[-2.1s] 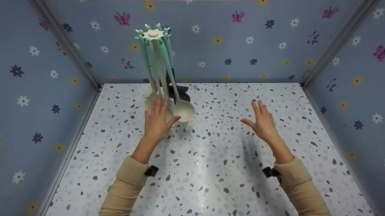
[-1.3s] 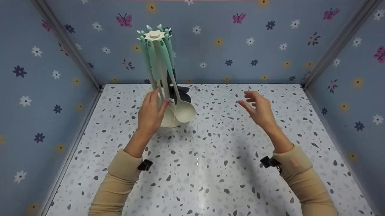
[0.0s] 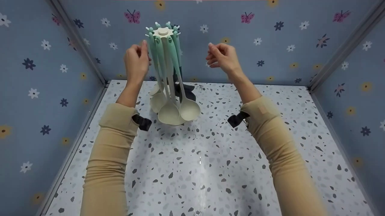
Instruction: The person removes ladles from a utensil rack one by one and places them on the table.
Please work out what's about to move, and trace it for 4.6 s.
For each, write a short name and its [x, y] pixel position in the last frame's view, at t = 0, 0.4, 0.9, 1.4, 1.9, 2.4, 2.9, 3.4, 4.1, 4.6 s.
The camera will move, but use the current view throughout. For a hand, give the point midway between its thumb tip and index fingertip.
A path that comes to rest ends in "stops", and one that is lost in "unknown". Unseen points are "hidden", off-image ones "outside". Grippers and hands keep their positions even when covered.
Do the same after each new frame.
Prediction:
cream utensil rack with hanging utensils: [169, 75] [169, 75] [169, 75] [168, 74] [169, 74] [175, 76] [182, 77] [195, 80] [208, 84] [211, 86]
cream ladle with mint handle: [182, 85] [182, 85] [182, 85] [182, 85] [182, 85] [187, 86] [196, 88] [208, 90] [222, 97] [225, 98]
cream ladle with mint handle: [166, 89] [166, 89] [166, 89] [166, 89] [167, 88] [172, 89] [180, 91] [193, 93] [205, 98] [209, 100]
black ladle with mint handle: hidden hidden hidden hidden hidden [184, 79] [192, 80] [205, 84] [220, 87] [224, 88]
left hand: [143, 46] [141, 35] [142, 31] [141, 32] [143, 33] [151, 34] [161, 35] [175, 40] [192, 43] [196, 45]
right hand: [204, 47] [190, 37] [176, 33] [173, 33] [175, 35] [185, 38] [196, 38] [210, 41] [228, 47] [232, 49]

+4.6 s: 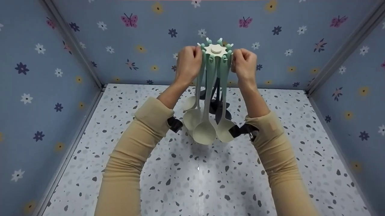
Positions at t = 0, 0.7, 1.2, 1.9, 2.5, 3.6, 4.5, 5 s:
left hand: [194, 51] [195, 52] [196, 53] [196, 48] [203, 42] [204, 46] stops
right hand: [231, 55] [231, 55] [231, 54] [229, 56] [230, 72] [219, 106] [219, 109] [221, 109]

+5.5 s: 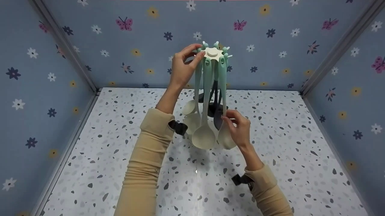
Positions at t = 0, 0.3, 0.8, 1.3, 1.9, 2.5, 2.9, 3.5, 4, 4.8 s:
cream ladle with mint handle: [224, 108] [229, 109] [238, 117] [238, 129] [234, 136] [232, 141] [230, 144] [229, 146] stops
right hand: [219, 112] [223, 114] [230, 121] [230, 129] [229, 137] [228, 142] [227, 144] [227, 146] [227, 145] [223, 128]

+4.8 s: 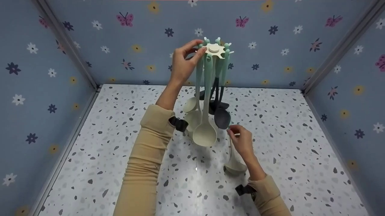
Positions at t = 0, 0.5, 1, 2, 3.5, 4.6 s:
cream ladle with mint handle: [206, 106] [206, 106] [206, 106] [206, 106] [235, 114] [250, 129]
right hand: [223, 125] [212, 115] [203, 111] [201, 111] [227, 120] [244, 131]

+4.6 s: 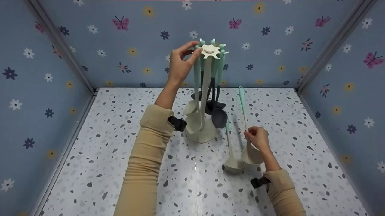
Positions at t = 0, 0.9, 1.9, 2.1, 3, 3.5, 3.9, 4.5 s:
cream ladle with mint handle: [247, 127] [247, 137] stops
right hand: [241, 130] [244, 138] [244, 140] [243, 141] [235, 119] [224, 107] [216, 101] [212, 96]

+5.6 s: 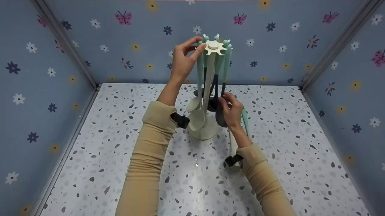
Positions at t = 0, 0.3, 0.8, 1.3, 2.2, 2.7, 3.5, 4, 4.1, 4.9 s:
black ladle with mint handle: [223, 89] [226, 90] [240, 94] [250, 101] [263, 121] [266, 129] [268, 134] [267, 137] stops
right hand: [216, 93] [220, 94] [233, 98] [243, 104] [258, 121] [262, 128] [265, 137] [265, 140] stops

